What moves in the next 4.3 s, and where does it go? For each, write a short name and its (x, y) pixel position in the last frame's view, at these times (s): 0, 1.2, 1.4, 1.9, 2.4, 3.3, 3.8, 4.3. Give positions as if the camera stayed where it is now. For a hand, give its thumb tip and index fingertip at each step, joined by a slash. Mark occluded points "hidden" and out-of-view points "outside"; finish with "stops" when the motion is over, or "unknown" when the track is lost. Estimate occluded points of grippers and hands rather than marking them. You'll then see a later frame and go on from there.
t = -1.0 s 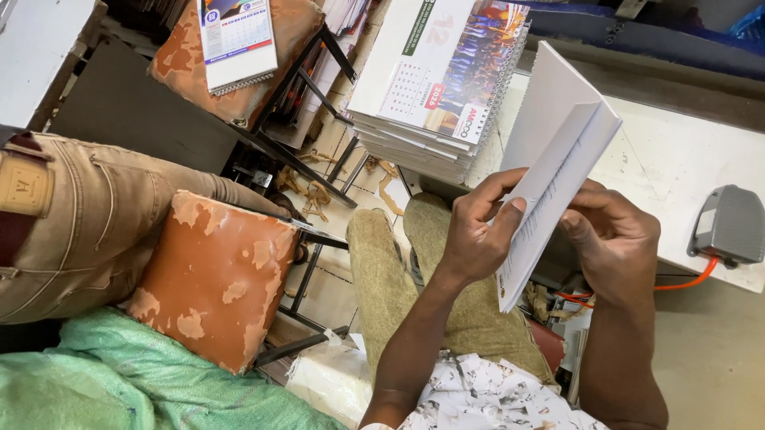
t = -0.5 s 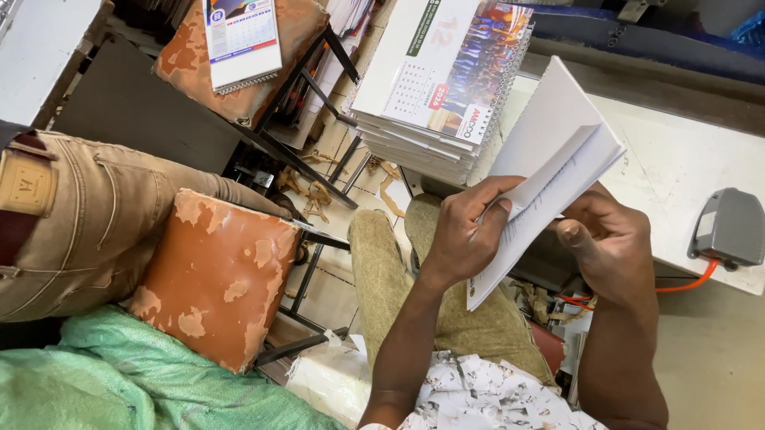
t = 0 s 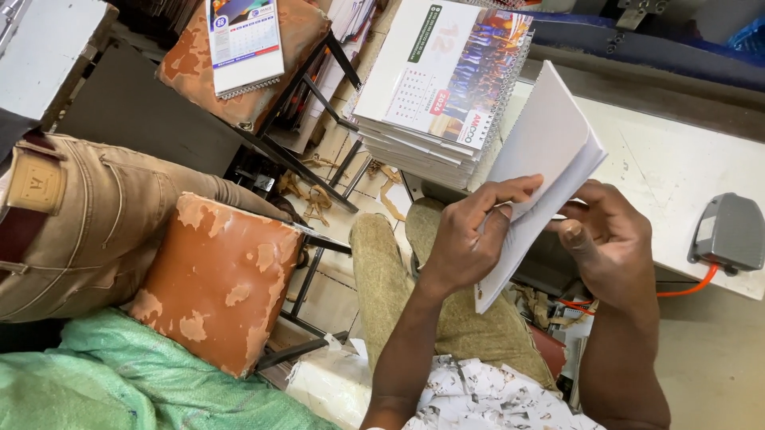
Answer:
white spiral-bound booklet: (544, 165) (569, 155) (557, 144) (558, 157) (538, 209) (551, 215) (547, 215) (654, 71)
left hand: (506, 209)/(528, 193) (554, 230)/(549, 178) (560, 238)/(547, 181) (453, 167)/(455, 152) (413, 123)/(424, 103) (466, 197)/(480, 184) (463, 197)/(454, 205) (463, 147)/(469, 131)
right hand: (570, 229)/(558, 191) (570, 207)/(573, 173) (559, 212)/(569, 170) (664, 202)/(657, 226) outside (642, 151)/(645, 149) (627, 166)/(657, 201) (745, 108)/(748, 75)

